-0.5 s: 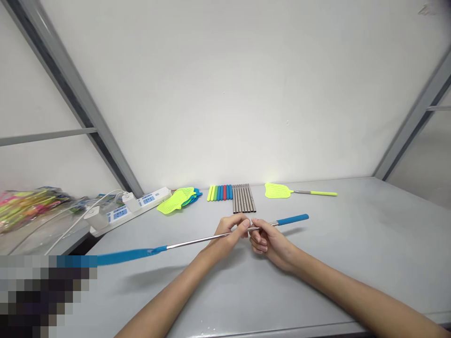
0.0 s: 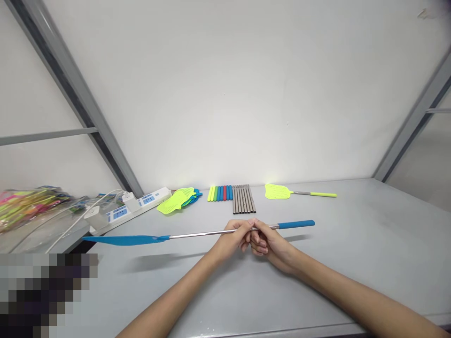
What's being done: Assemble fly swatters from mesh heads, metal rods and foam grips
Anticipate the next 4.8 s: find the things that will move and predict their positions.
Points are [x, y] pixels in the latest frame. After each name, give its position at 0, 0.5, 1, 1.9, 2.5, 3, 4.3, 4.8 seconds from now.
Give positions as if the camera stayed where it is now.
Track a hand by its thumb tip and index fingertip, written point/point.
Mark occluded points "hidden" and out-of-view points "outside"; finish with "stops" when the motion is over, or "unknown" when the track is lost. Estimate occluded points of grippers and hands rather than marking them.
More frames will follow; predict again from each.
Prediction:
blue fly swatter with metal rod and blue grip: [214, 233] [215, 228] [212, 238] [211, 228] [210, 223] [207, 219] [213, 212] [214, 213]
left hand: [253, 220]/[256, 243] [251, 225]/[255, 248] [255, 229]/[257, 255] [253, 222]/[243, 239] [248, 216]/[239, 235] [243, 212]/[232, 228] [234, 208]/[222, 224] [235, 209]/[225, 225]
right hand: [257, 219]/[261, 243] [254, 226]/[266, 246] [256, 229]/[270, 254] [260, 222]/[275, 237] [258, 217]/[274, 230] [262, 211]/[277, 221] [267, 212]/[280, 225] [267, 211]/[278, 226]

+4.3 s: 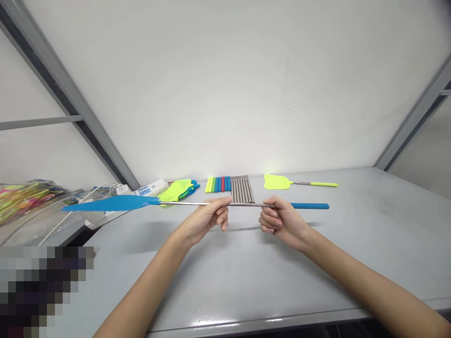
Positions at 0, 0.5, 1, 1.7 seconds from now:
blue fly swatter with metal rod and blue grip: [209, 204] [211, 205] [210, 205] [204, 215]
left hand: [231, 199]/[218, 216] [232, 200]/[222, 217] [233, 201]/[223, 219] [247, 211]/[241, 231]
right hand: [266, 202]/[280, 216] [266, 202]/[277, 216] [264, 204]/[272, 219] [254, 211]/[257, 229]

